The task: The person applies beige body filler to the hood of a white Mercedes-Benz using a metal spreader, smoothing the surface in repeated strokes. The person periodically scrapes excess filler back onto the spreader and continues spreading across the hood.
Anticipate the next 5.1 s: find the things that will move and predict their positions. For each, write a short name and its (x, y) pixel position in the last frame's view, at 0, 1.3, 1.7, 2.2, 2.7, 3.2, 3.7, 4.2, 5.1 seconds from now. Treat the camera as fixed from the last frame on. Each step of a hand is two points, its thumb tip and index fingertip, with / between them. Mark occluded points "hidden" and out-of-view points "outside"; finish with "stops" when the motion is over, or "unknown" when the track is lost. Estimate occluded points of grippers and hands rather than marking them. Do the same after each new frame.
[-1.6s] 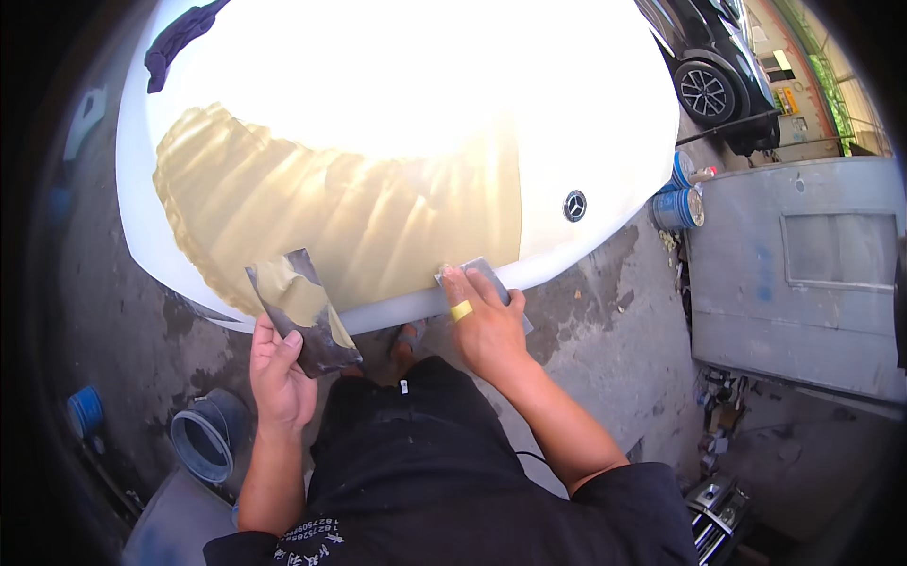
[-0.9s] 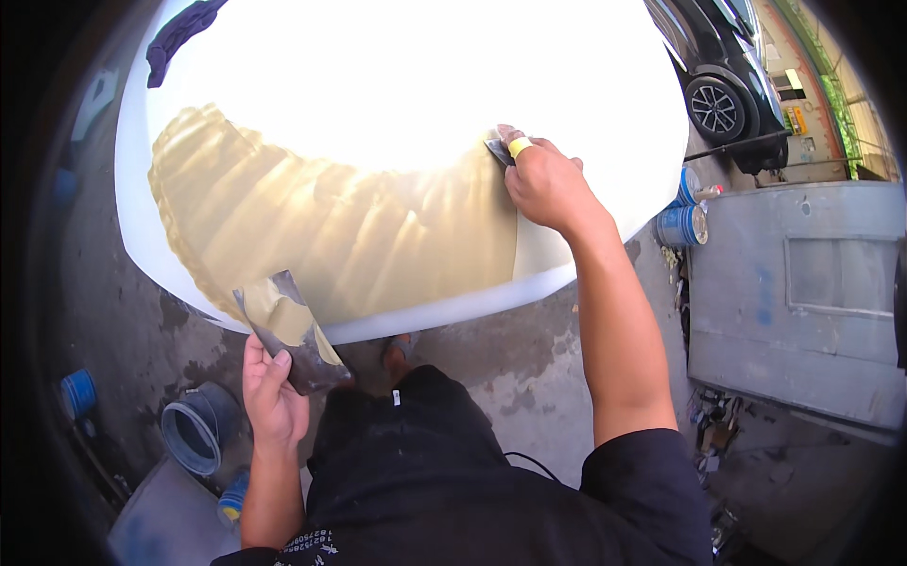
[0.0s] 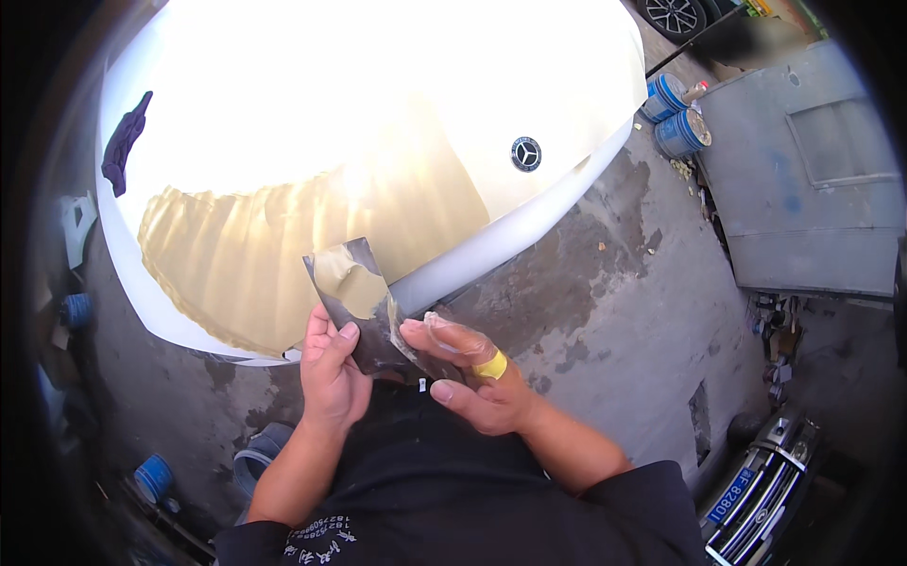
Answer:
dark metal palette with beige filler: (360, 307) (366, 276) (325, 269) (347, 312) (344, 299) (343, 296) (342, 288) (351, 281) (369, 262)
gray metal spreader: (429, 354) (423, 236) (479, 156) (422, 88) (410, 91) (425, 75) (427, 75) (470, 151) (508, 260)
left hand: (341, 328)/(335, 292) (362, 302)/(352, 266) (331, 306)/(312, 274) (342, 337)/(334, 312) (339, 324)/(332, 300) (337, 319)/(330, 294) (334, 313)/(329, 288) (340, 303)/(337, 276) (357, 281)/(355, 249)
right hand: (438, 376)/(437, 313) (442, 291)/(396, 261) (489, 187)/(465, 143) (448, 89)/(420, 72) (440, 98)/(405, 91) (458, 78)/(429, 65) (456, 85)/(428, 69) (487, 171)/(464, 142) (502, 289)/(494, 249)

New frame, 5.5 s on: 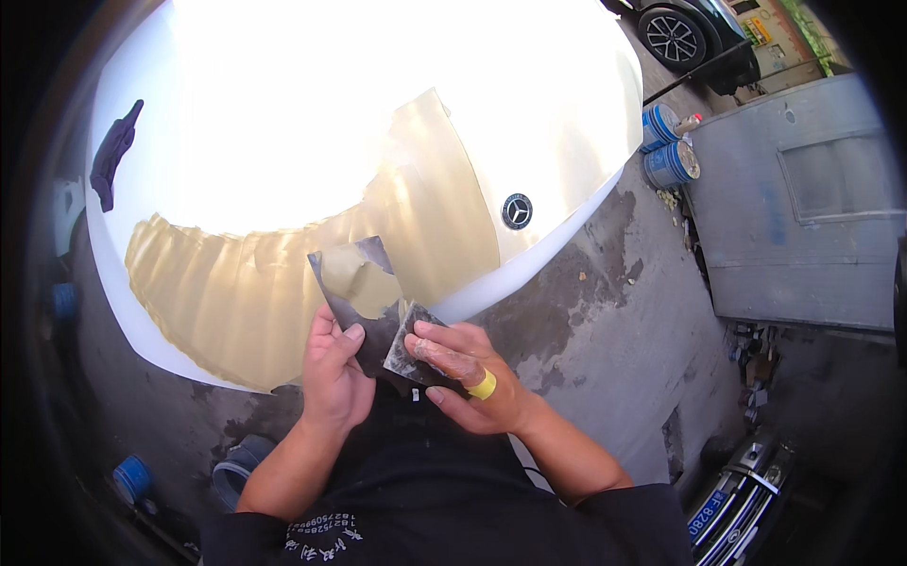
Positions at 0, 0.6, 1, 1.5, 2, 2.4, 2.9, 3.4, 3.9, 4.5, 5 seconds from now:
dark metal palette with beige filler: (364, 300) (281, 321) (279, 313) (292, 315) (284, 313) (286, 317) (296, 307) (307, 305) (338, 312) (384, 313) (386, 285)
gray metal spreader: (421, 351) (446, 94) (428, 181) (447, 106) (443, 209) (438, 100) (454, 113) (472, 201) (481, 254) (504, 311) (502, 334)
left hand: (355, 328)/(351, 291) (274, 349)/(266, 307) (273, 340)/(266, 303) (283, 342)/(277, 304) (279, 339)/(271, 300) (280, 340)/(276, 307) (289, 334)/(284, 298) (297, 329)/(296, 293) (324, 335)/(323, 298) (371, 333)/(373, 296) (378, 313)/(373, 273)
right hand: (437, 387)/(422, 343) (453, 109)/(450, 78) (442, 207)/(417, 168) (462, 132)/(452, 93) (454, 224)/(428, 181) (455, 111)/(444, 80) (471, 129)/(456, 94) (482, 224)/(472, 182) (486, 284)/(482, 241) (500, 344)/(507, 297) (484, 366)/(504, 322)

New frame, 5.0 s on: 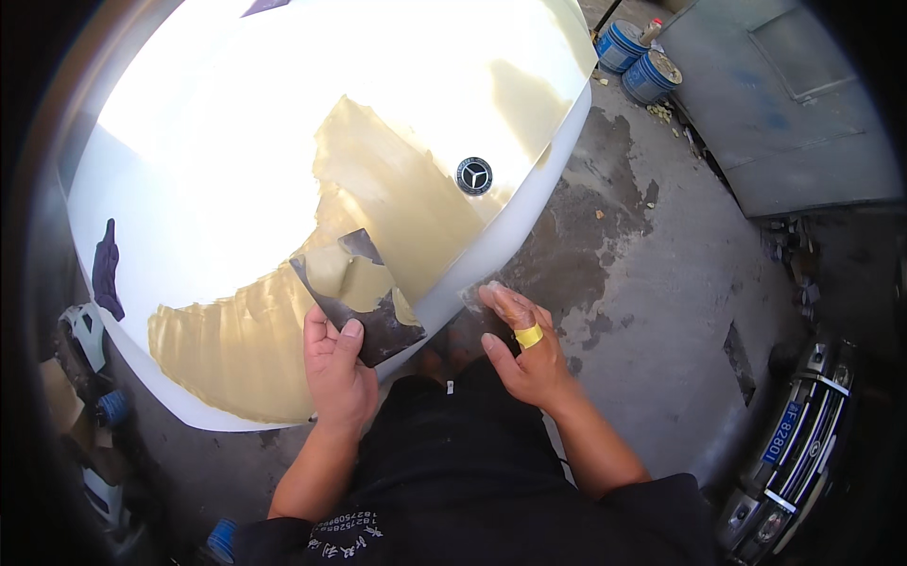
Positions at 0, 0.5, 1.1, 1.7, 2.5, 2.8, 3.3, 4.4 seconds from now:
dark metal palette with beige filler: (357, 296) (346, 288) (337, 288) (298, 316) (315, 305) (332, 294) (359, 276) (390, 265)
gray metal spreader: (492, 307) (472, 313) (459, 296) (418, 184) (484, 244) (456, 309) (518, 242) (480, 321)
left hand: (357, 325)/(343, 290) (344, 318)/(329, 289) (327, 316)/(321, 279) (292, 341)/(285, 312) (303, 330)/(298, 294) (320, 319)/(317, 284) (350, 304)/(343, 268) (380, 290)/(373, 248)
right hand: (485, 344)/(488, 295) (473, 348)/(466, 305) (465, 333)/(452, 288) (414, 215)/(383, 189) (478, 278)/(476, 234) (453, 344)/(459, 290) (504, 273)/(509, 232) (479, 350)/(483, 302)

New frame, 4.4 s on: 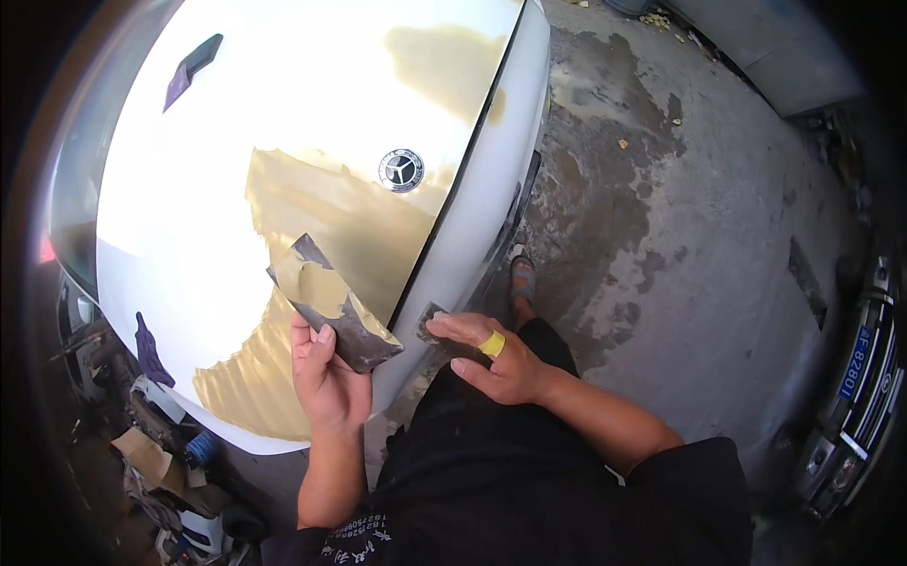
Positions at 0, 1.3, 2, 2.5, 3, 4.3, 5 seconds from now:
dark metal palette with beige filler: (332, 303) (373, 337) (397, 361) (317, 383) (313, 386) (372, 380) (323, 303)
gray metal spreader: (445, 331) (468, 295) (425, 297) (315, 299) (310, 305) (395, 308) (451, 280)
left hand: (325, 332)/(314, 291) (356, 358)/(363, 316) (378, 384)/(394, 335) (310, 387)/(307, 337) (298, 395)/(301, 345) (353, 400)/(372, 350) (337, 341)/(306, 306)
right hand: (453, 360)/(441, 310) (483, 288)/(469, 248) (454, 265)/(423, 233) (410, 278)/(442, 219) (425, 281)/(464, 223) (418, 271)/(397, 235) (453, 328)/(429, 262)

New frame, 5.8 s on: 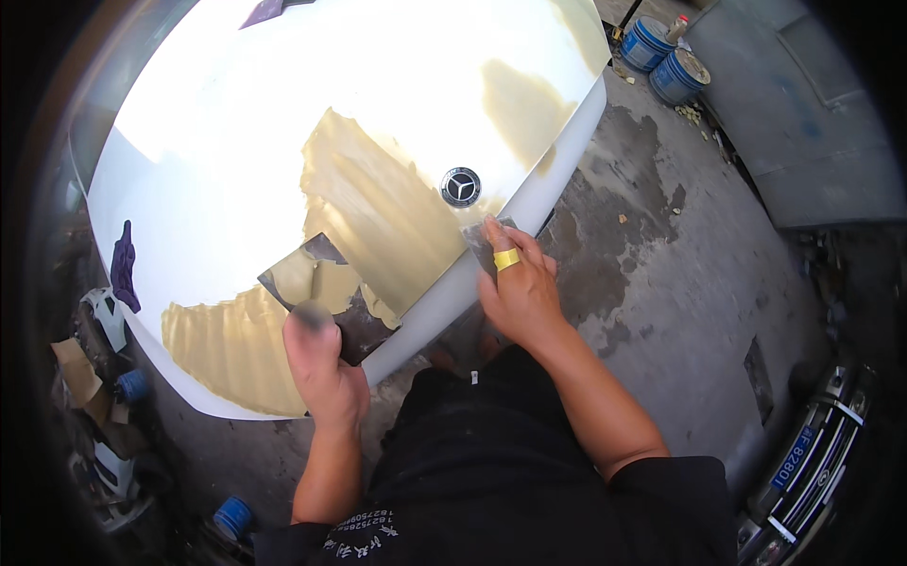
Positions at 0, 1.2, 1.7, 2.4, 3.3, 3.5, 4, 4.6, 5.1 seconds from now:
dark metal palette with beige filler: (329, 297) (324, 307) (326, 307) (344, 307) (357, 310) (359, 307) (357, 304) (354, 299) (343, 303)
gray metal spreader: (490, 245) (467, 230) (484, 235) (498, 220) (512, 207) (513, 206) (492, 239) (509, 243) (505, 197)
left hand: (331, 329)/(311, 298) (319, 335)/(307, 303) (320, 334)/(309, 299) (339, 335)/(324, 302) (352, 339)/(337, 305) (353, 337)/(338, 303) (351, 333)/(335, 298) (345, 325)/(336, 290) (335, 329)/(326, 295)
right hand: (485, 277)/(492, 222) (454, 256)/(482, 208) (478, 264)/(491, 210) (502, 251)/(489, 206) (525, 235)/(500, 199) (523, 236)/(500, 200) (497, 271)/(489, 223) (503, 270)/(515, 223) (507, 220)/(516, 178)

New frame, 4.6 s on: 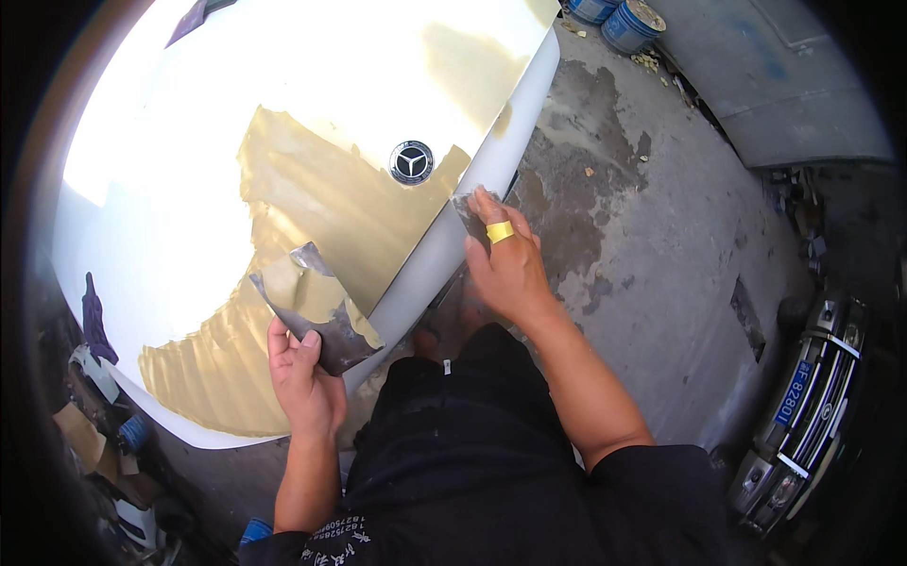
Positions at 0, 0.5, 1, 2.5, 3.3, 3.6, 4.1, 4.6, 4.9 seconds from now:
dark metal palette with beige filler: (316, 306) (305, 312) (297, 314) (316, 296) (314, 301) (309, 305) (302, 311) stops
gray metal spreader: (473, 215) (462, 166) (444, 202) (431, 241) (469, 173) (447, 201) (451, 210) (407, 236) (430, 205)
left hand: (311, 337)/(295, 299) (302, 342)/(287, 307) (291, 344)/(276, 308) (306, 323)/(298, 287) (306, 329)/(297, 291) (300, 331)/(291, 293) (294, 337)/(285, 301) unknown
right hand: (472, 245)/(477, 192) (468, 191)/(472, 144) (436, 232)/(445, 183) (431, 275)/(432, 220) (467, 199)/(467, 154) (439, 232)/(444, 182) (444, 240)/(459, 184) (405, 271)/(405, 214) (423, 235)/(433, 182)

